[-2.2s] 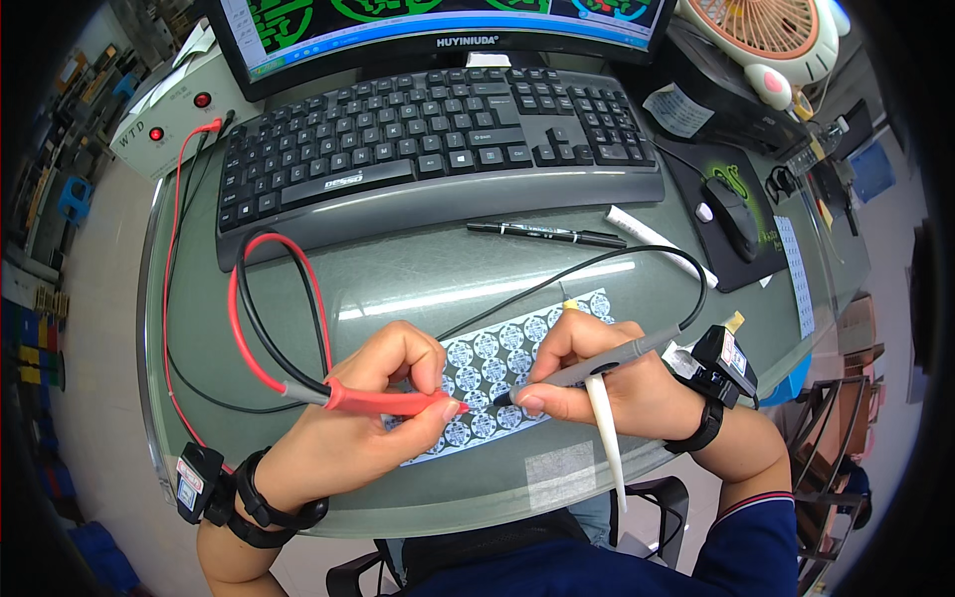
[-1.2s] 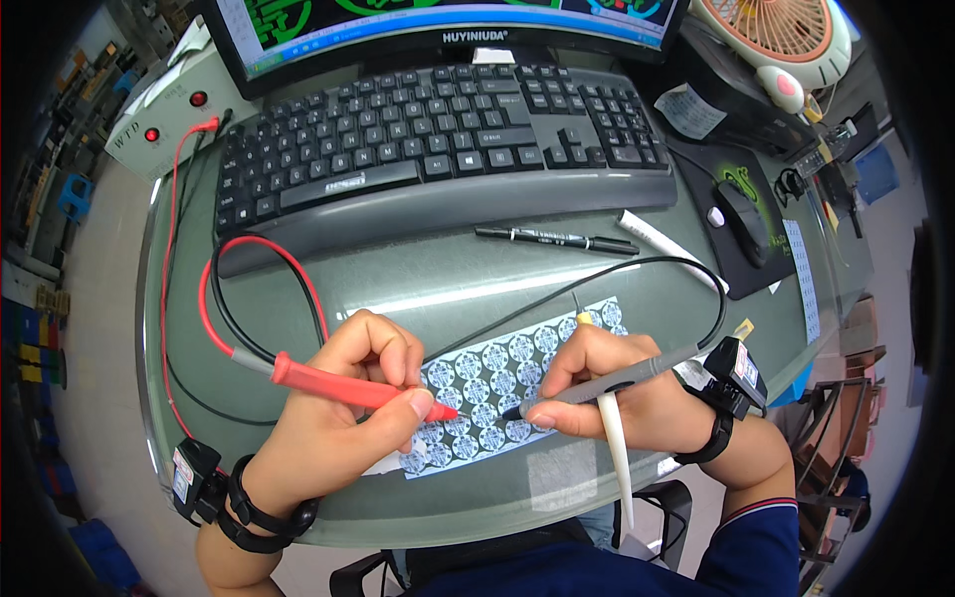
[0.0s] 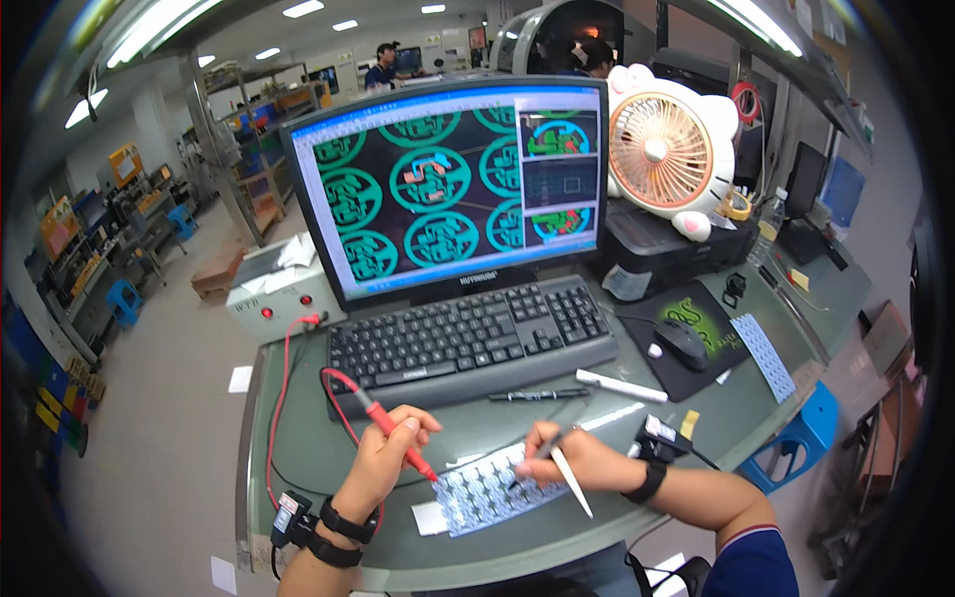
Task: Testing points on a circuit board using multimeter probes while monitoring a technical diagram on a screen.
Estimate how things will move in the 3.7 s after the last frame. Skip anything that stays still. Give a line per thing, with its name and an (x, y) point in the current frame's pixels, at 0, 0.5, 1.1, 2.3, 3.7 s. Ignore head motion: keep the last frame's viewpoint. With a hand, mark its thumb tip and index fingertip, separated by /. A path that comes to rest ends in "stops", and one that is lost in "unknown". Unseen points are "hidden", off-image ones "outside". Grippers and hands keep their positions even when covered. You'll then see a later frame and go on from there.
red test probe: (397, 439) (364, 443) (397, 476) (393, 468) (435, 492)
grey test probe: (543, 452) (338, 397) (379, 421) (397, 413) (400, 462)
white craft knife with yellow collar: (564, 467) (534, 560) (577, 443) (567, 456) (661, 409)
circuit board panel with round patterns and paper label: (500, 487) (512, 488) (471, 442) (479, 501) (489, 492)
left hand: (414, 427)/(429, 424) (356, 400)/(370, 419) (408, 451)/(457, 467) (421, 455)/(447, 467) (469, 488)/(467, 483)
right hand: (518, 475)/(530, 464) (509, 575)/(497, 537) (510, 429)/(518, 404) (539, 476)/(540, 460) (628, 416)/(623, 402)

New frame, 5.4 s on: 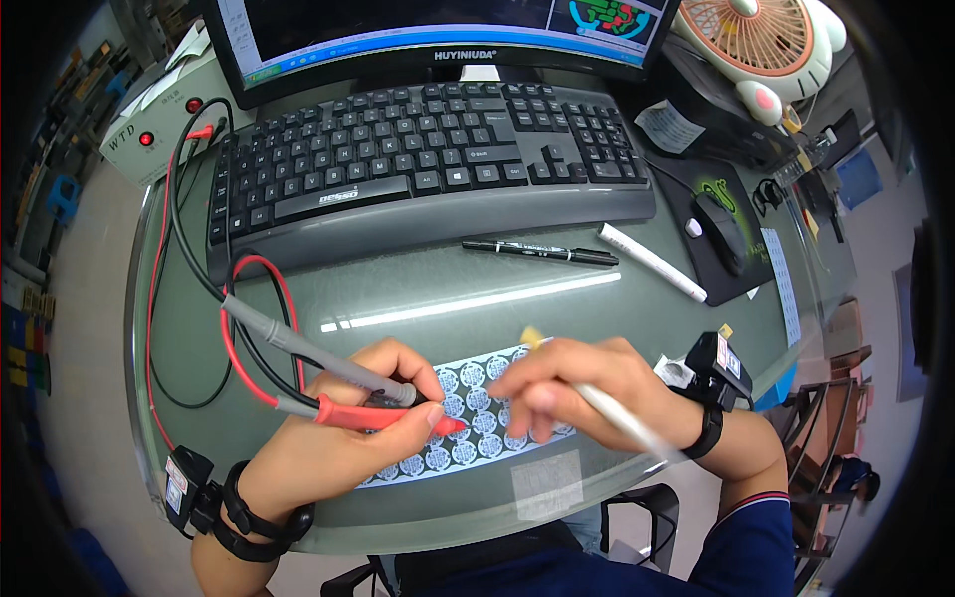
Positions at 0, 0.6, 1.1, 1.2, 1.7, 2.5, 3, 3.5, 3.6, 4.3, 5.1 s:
red test probe: (382, 419) (383, 411) (381, 409) (381, 409) (384, 417) (393, 401) (393, 414) (389, 412) (387, 415) stops
grey test probe: (321, 357) (561, 329) (591, 360) (589, 362) (590, 359) (577, 353) (575, 363) (592, 371) stops
white craft knife with yellow collar: (597, 400) (596, 372) (601, 382) (600, 384) (600, 382) (585, 383) (586, 389) (599, 398) stops
left hand: (438, 417)/(429, 398) (439, 410)/(437, 379) (434, 400)/(425, 388) (436, 401)/(424, 388) (437, 408)/(418, 396) (434, 399)/(420, 394) (443, 410)/(425, 401) (440, 406)/(418, 397) stops
right hand: (522, 408)/(508, 396) (515, 376)/(541, 340) (530, 399)/(552, 374) (529, 400)/(551, 375) (526, 395)/(553, 371) (521, 395)/(539, 369) (523, 402)/(541, 379) (527, 410)/(552, 388) stops

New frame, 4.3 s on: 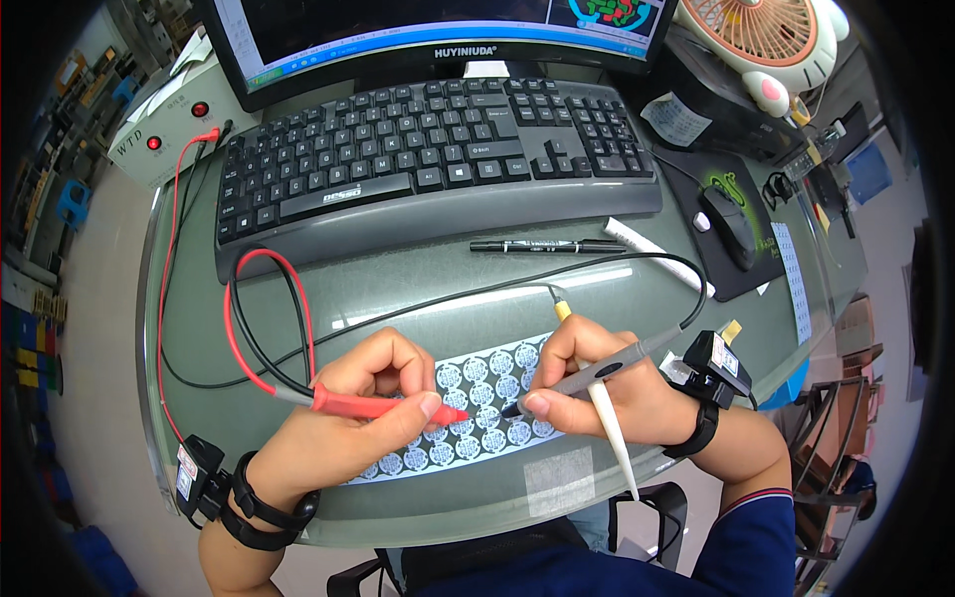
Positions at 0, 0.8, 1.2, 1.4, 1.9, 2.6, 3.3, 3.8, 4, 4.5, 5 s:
red test probe: (382, 409) (382, 416) (381, 408) (380, 409) (384, 416) (381, 416) (386, 413) (377, 400) (382, 397) (395, 389) (396, 387)
grey test probe: (594, 373) (593, 376) (591, 374) (590, 375) (421, 337) (333, 348) (345, 345) (348, 338) (357, 338) (376, 330) (378, 329)
white craft knife with yellow collar: (600, 397) (597, 398) (597, 398) (594, 396) (527, 396) (642, 410) (653, 415) (799, 260) (752, 258) (729, 248) (728, 251)
left hand: (439, 401)/(413, 394) (440, 408)/(414, 398) (434, 400)/(411, 394) (434, 400)/(411, 394) (444, 402)/(451, 365) (437, 407)/(428, 392) (439, 405)/(430, 391) (430, 390)/(422, 382) (427, 394)/(423, 381) (444, 385)/(439, 374) (440, 385)/(438, 378)
right hand: (526, 409)/(553, 383) (523, 415)/(549, 384) (522, 412)/(550, 384) (522, 412)/(549, 384) (454, 399)/(458, 345) (567, 428)/(563, 417) (561, 434)/(561, 408) (791, 221)/(794, 213) (728, 239)/(743, 210) (709, 242)/(720, 208) (708, 240)/(719, 209)

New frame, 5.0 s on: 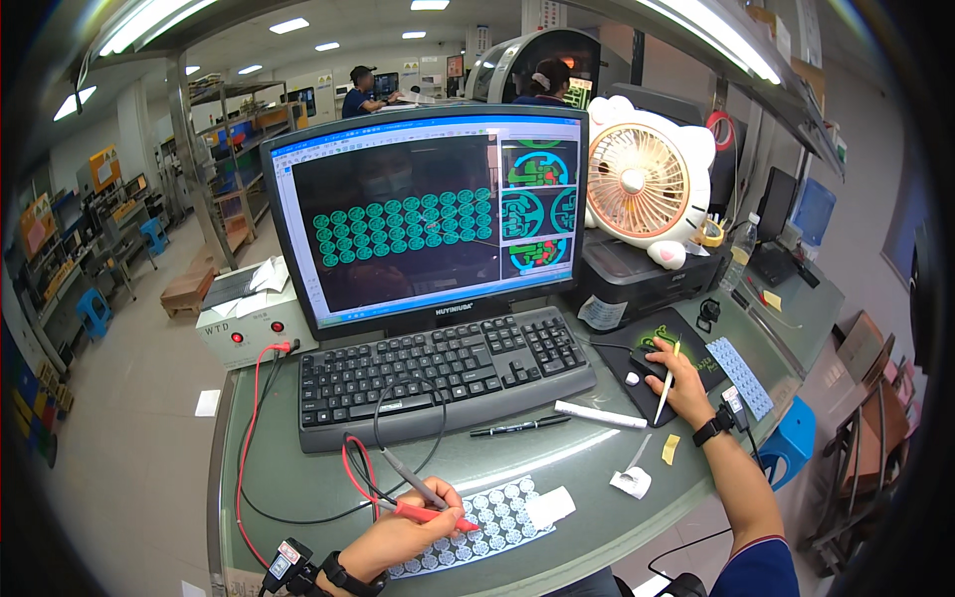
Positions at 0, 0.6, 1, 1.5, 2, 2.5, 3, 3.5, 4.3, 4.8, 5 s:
red test probe: (430, 516) (431, 516) (430, 516) (425, 529) (426, 523) (427, 523) (427, 524) (427, 524) (429, 524) (428, 560) (432, 562)
grey test probe: (416, 482) (418, 481) (415, 480) (401, 493) (402, 487) (402, 487) (403, 486) (404, 486) (409, 486) (441, 540) (444, 539)
white craft knife with yellow collar: (667, 385) (674, 378) (623, 448) (581, 507) (568, 534) (561, 522) (564, 516) stops
right hand: (650, 384)/(652, 358) (656, 376)/(663, 343) (573, 457)/(550, 454) (531, 530)/(517, 526) (515, 545)/(522, 534) (508, 527)/(505, 515) (509, 534)/(527, 524) (507, 534)/(527, 523) (511, 537)/(521, 527) (509, 532)/(526, 524) (503, 528)/(510, 519)

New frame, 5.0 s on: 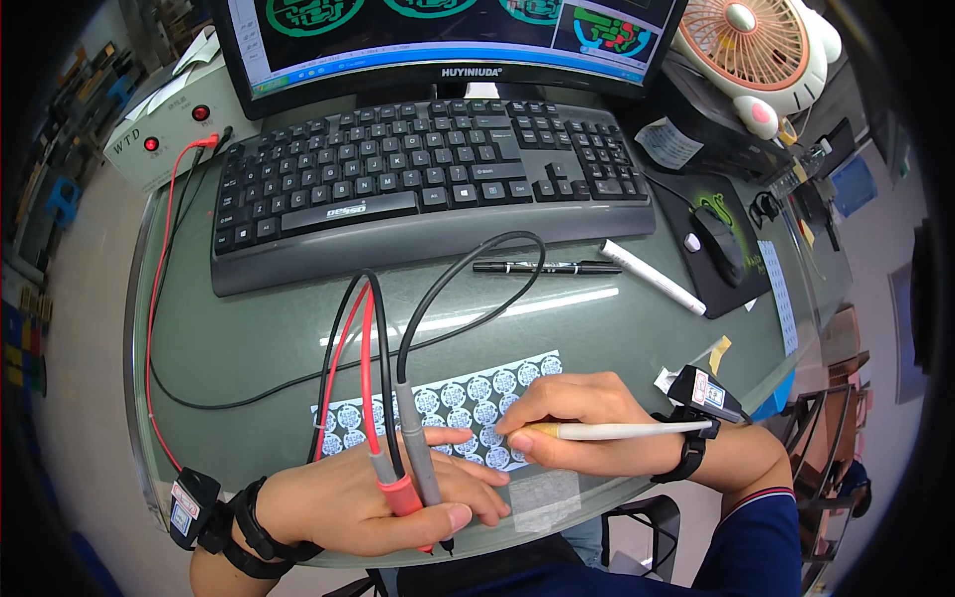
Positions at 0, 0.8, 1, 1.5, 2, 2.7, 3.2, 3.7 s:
white craft knife with yellow collar: (604, 430) (602, 448) (601, 449) (602, 453) (604, 456) (604, 445) (602, 443) (598, 430)

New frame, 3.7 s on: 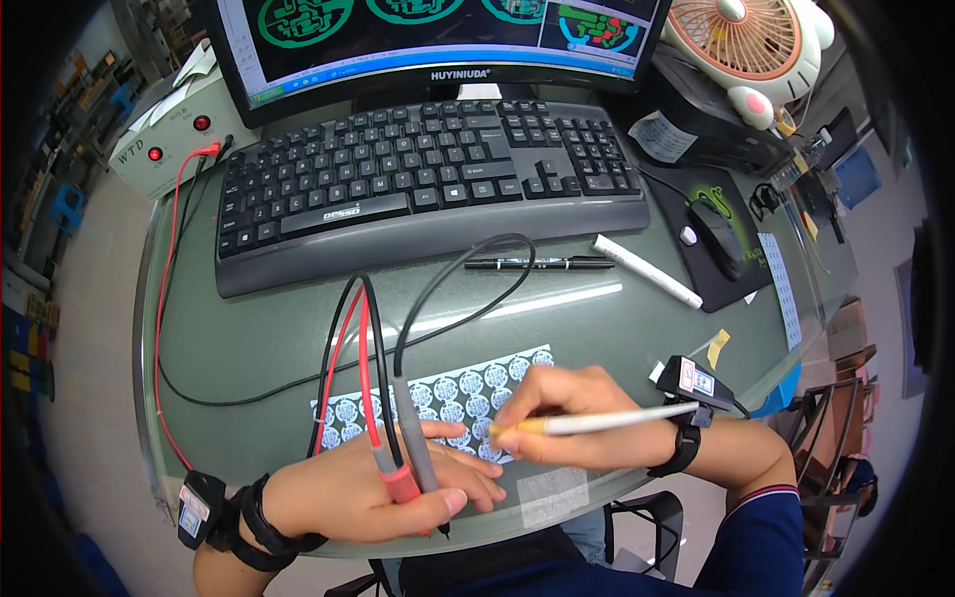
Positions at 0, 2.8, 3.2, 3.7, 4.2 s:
red test probe: (398, 481) (382, 418) stops
grey test probe: (415, 445) (581, 383) (582, 378) (583, 378) (595, 369)
white craft knife with yellow collar: (589, 422) (607, 407) (605, 401) (606, 403) (613, 396)
left hand: (456, 504)/(488, 508) (453, 421)/(419, 399) stops
right hand: (507, 443)/(516, 427) (534, 413)/(548, 387) (530, 409)/(550, 391) (528, 414)/(548, 389) (540, 395)/(557, 378)

